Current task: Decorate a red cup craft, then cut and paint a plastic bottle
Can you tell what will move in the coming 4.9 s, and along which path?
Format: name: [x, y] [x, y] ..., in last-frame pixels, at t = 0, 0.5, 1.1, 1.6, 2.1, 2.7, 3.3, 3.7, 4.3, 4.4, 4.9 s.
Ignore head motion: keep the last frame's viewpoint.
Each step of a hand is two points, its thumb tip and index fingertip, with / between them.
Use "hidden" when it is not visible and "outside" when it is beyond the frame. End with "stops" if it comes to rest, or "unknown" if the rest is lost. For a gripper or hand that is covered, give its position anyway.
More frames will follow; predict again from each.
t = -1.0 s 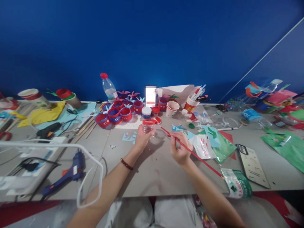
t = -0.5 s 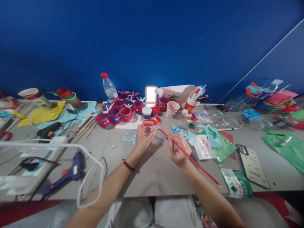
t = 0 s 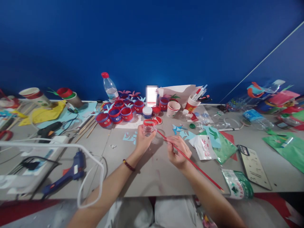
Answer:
long red paintbrush: [188, 159] [189, 156] [191, 151] [196, 149] [196, 150] [193, 152] [192, 158] [190, 159] [191, 153] [193, 153] [197, 151]
right hand: [170, 142]/[166, 141] [171, 140]/[167, 139] [175, 138]/[171, 137] [178, 134]/[175, 133] [178, 134]/[174, 134] [175, 137]/[171, 136] [172, 140]/[168, 139] [170, 142]/[166, 140] [173, 139]/[169, 138] [174, 138]/[170, 137] [177, 136]/[173, 136]

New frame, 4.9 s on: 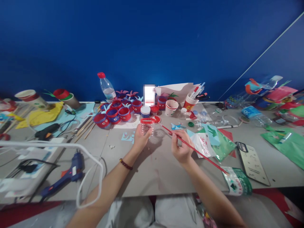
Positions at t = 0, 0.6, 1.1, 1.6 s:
long red paintbrush: [195, 149] [188, 157] [185, 160] [194, 150]
right hand: [174, 135]/[171, 135] [169, 139]/[165, 137] [166, 143]/[162, 140] [176, 136]/[172, 135]

